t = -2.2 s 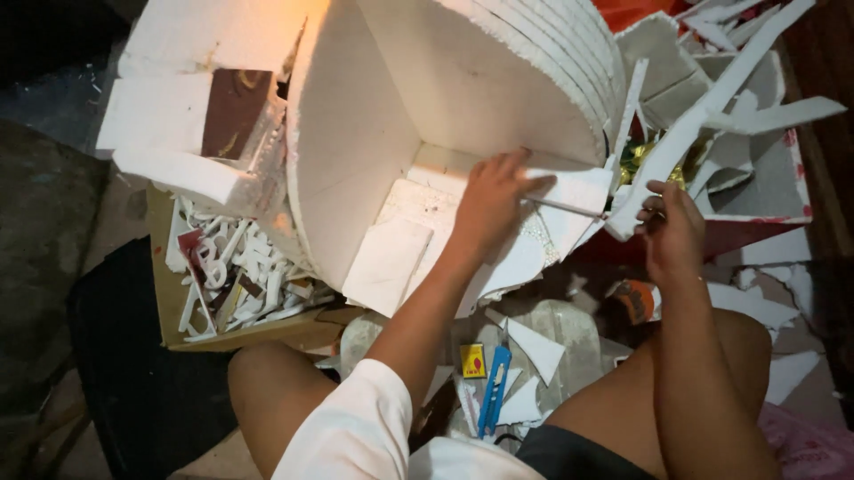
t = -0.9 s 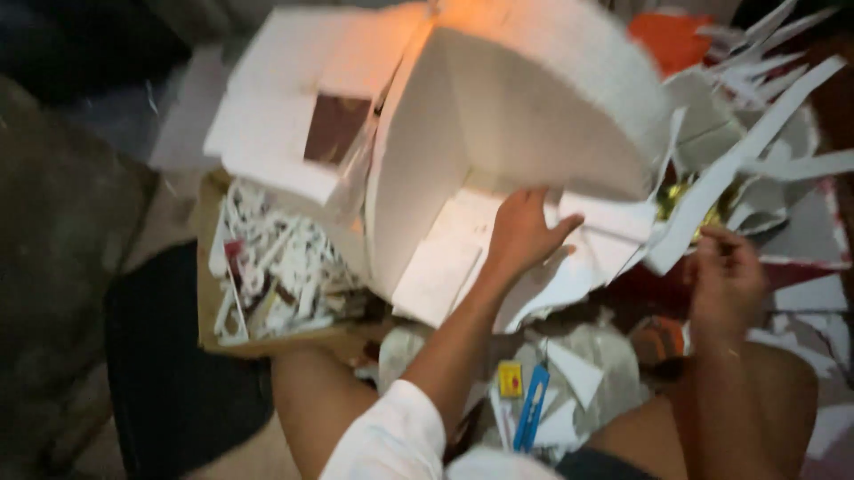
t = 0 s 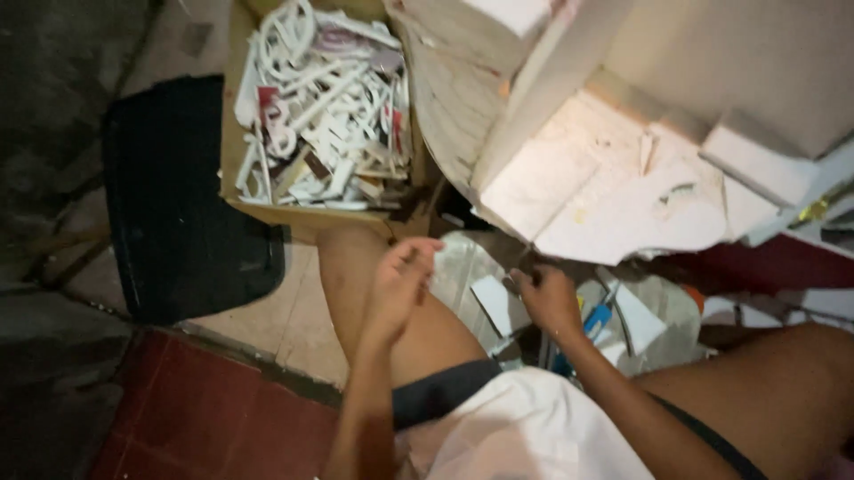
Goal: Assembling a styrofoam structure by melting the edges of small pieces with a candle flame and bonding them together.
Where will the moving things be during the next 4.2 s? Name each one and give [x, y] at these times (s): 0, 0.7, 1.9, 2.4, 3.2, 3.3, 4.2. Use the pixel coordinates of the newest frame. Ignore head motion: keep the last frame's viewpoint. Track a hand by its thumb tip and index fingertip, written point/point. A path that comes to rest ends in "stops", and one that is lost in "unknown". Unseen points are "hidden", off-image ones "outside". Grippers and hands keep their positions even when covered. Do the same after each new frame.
thin glue stick: [523, 259] outside outside outside outside outside outside
left hand: [428, 251]/[438, 249] [437, 233]/[449, 235] [441, 233]/[449, 236] [495, 222]/[499, 218] [563, 235]/[555, 193] stops
right hand: [517, 276]/[532, 274] outside outside outside outside outside outside

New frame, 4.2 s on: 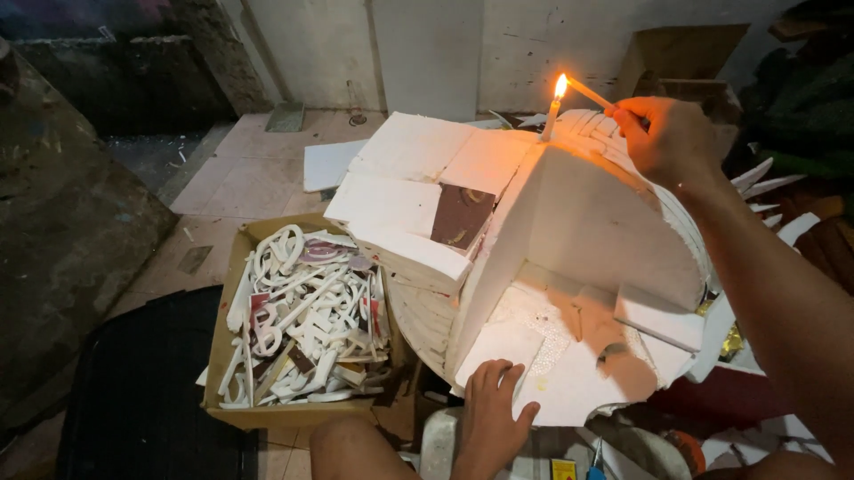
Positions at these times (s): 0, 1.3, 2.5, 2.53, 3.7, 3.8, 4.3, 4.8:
thin glue stick: [594, 96] [592, 103] [587, 99] [587, 99] [627, 121] [655, 147] [717, 273] [764, 370]
left hand: [533, 409]/[522, 372] [533, 410]/[522, 375] [531, 406]/[522, 370] [531, 406]/[522, 370] [530, 407]/[522, 370] [529, 406]/[520, 369] [533, 402]/[523, 367] [543, 357]/[515, 366]
right hand: [624, 115]/[617, 111] [624, 123]/[615, 120] [620, 123]/[612, 124] [620, 124]/[612, 125] [658, 156]/[641, 152] [688, 186]/[671, 179] [794, 385]/[786, 372] [762, 398]/[748, 386]

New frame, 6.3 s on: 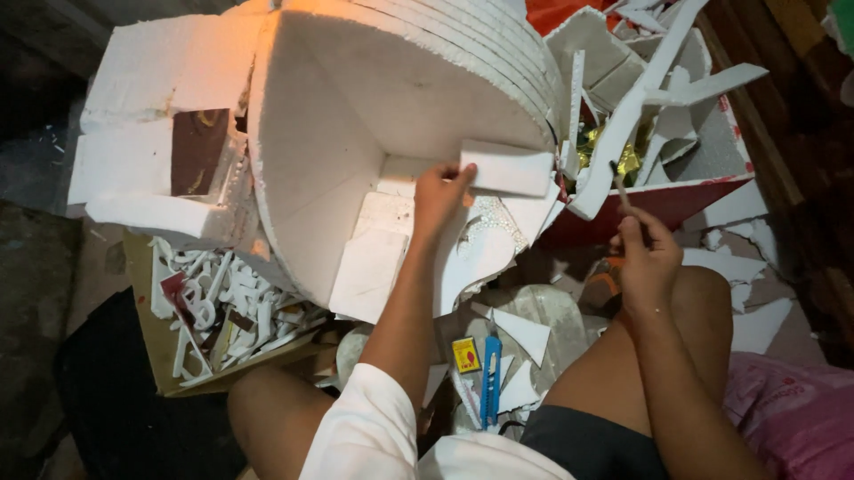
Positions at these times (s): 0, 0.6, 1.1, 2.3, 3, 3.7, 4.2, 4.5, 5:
thin glue stick: [622, 192] [590, 191] [585, 186] [568, 169] [568, 163] [566, 166] [563, 164] [557, 168] [554, 177]
small rectangular styrofoam piece: [506, 169] [449, 154] stops
left hand: [479, 170]/[469, 177] [416, 166]/[425, 170] stops
right hand: [630, 219]/[624, 208] [622, 200]/[617, 194] [613, 187]/[615, 177] [595, 172]/[590, 160] [588, 166]/[583, 154] [590, 168]/[584, 158] [590, 166]/[583, 158] [583, 167]/[577, 157] [580, 175]/[575, 167]

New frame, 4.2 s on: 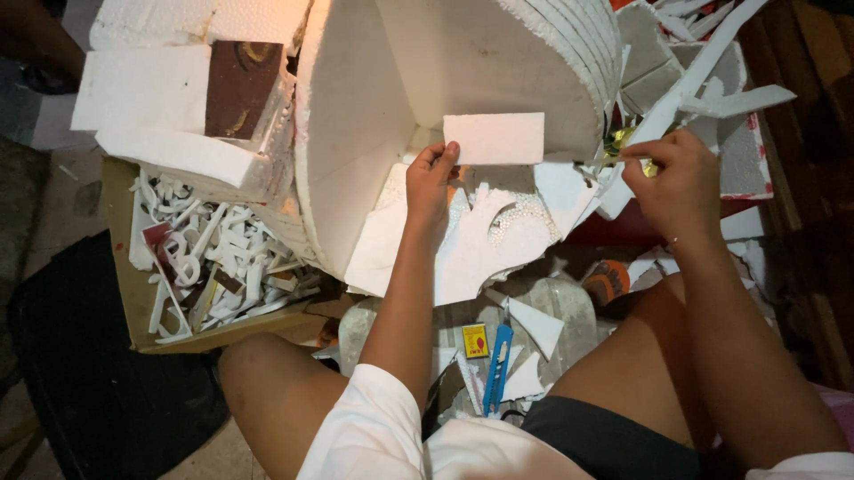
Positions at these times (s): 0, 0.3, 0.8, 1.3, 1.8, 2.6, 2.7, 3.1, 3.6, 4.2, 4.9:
thin glue stick: [604, 160] [599, 163] [591, 172] [575, 170] [569, 162] [567, 165] [572, 165] [574, 163] [594, 172] stops
right hand: [634, 165]/[627, 156] [628, 166]/[622, 155] [620, 174]/[615, 164] [599, 167]/[602, 160] [587, 153]/[593, 158] [587, 159]/[588, 158] [597, 160]/[601, 156] [597, 167]/[595, 156] [618, 176]/[609, 169] [621, 170]/[629, 164] [612, 159]/[632, 165]

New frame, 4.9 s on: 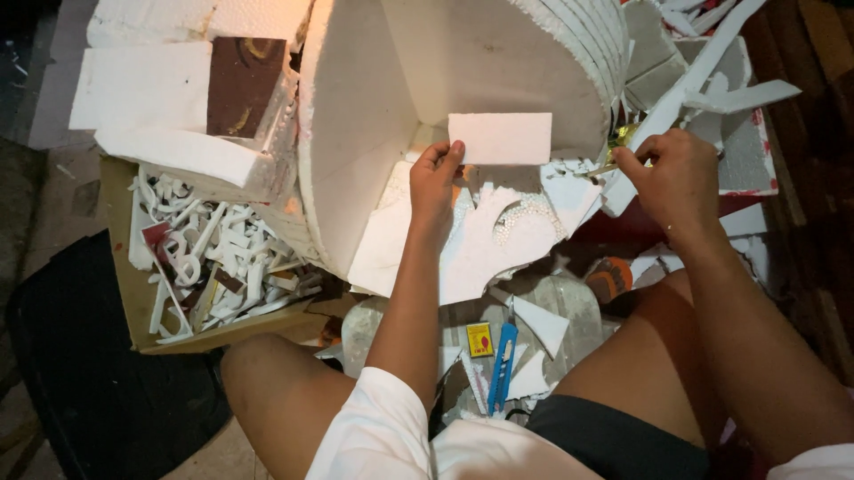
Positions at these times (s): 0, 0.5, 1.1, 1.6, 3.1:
thin glue stick: [606, 168] [657, 139] [693, 180] [666, 184] [646, 189]
small rectangular styrofoam piece: [500, 139] [510, 146] [568, 164] [561, 167] [562, 168]
left hand: [457, 146]/[463, 146] [467, 147]/[472, 151] [530, 154]/[517, 167] [525, 160]/[513, 167] [534, 161]/[511, 171]
right hand: [619, 155]/[639, 160] [717, 126]/[711, 151] [729, 204]/[685, 205] [705, 202]/[662, 208] [704, 195]/[649, 205]

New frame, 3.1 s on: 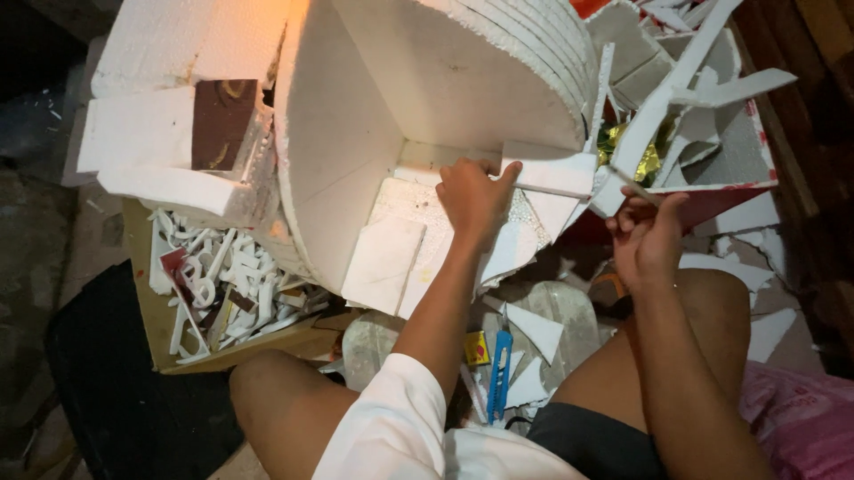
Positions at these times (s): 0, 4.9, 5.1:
small rectangular styrofoam piece: [548, 171] [495, 196] [495, 196]
right hand: [692, 189]/[638, 202] [556, 175]/[555, 149] [583, 165]/[590, 150]

